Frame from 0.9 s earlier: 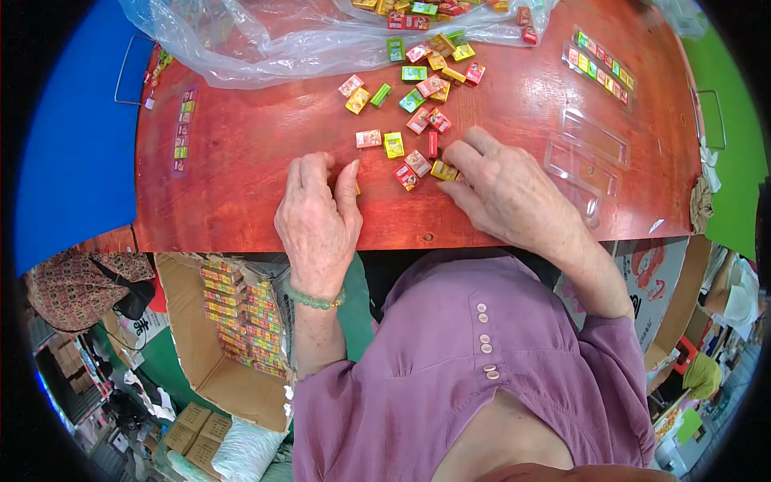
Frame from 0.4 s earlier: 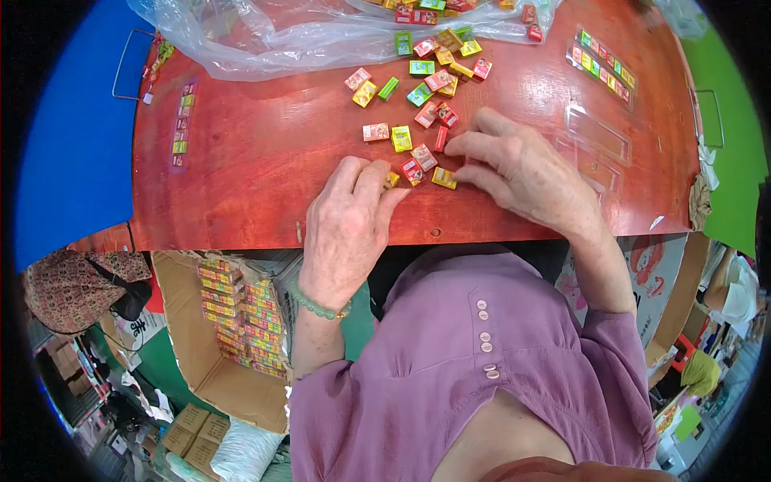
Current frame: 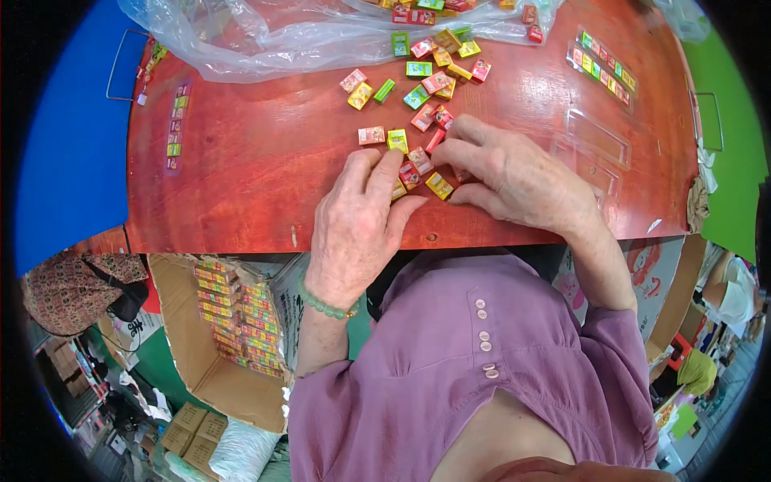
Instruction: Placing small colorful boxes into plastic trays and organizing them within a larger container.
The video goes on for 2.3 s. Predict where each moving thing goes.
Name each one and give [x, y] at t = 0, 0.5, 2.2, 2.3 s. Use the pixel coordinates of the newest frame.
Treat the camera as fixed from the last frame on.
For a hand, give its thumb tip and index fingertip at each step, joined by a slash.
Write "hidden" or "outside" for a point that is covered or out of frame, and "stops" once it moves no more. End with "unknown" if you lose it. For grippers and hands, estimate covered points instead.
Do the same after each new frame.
small red box: [410, 176] [413, 175] [397, 198] [396, 199]
small yellow box: [398, 189] hidden [384, 209] [383, 209]
small red box: [435, 141] [440, 143] [470, 165] [472, 172]
small pink box: [460, 174] hidden [447, 192] [447, 192]
left hand: [416, 197]/[395, 155] [407, 187]/[409, 155] [396, 218]/[393, 174] [395, 218]/[393, 176]
right hand: [459, 193]/[440, 163] [445, 214]/[444, 188] [475, 157]/[471, 144] [477, 162]/[473, 148]

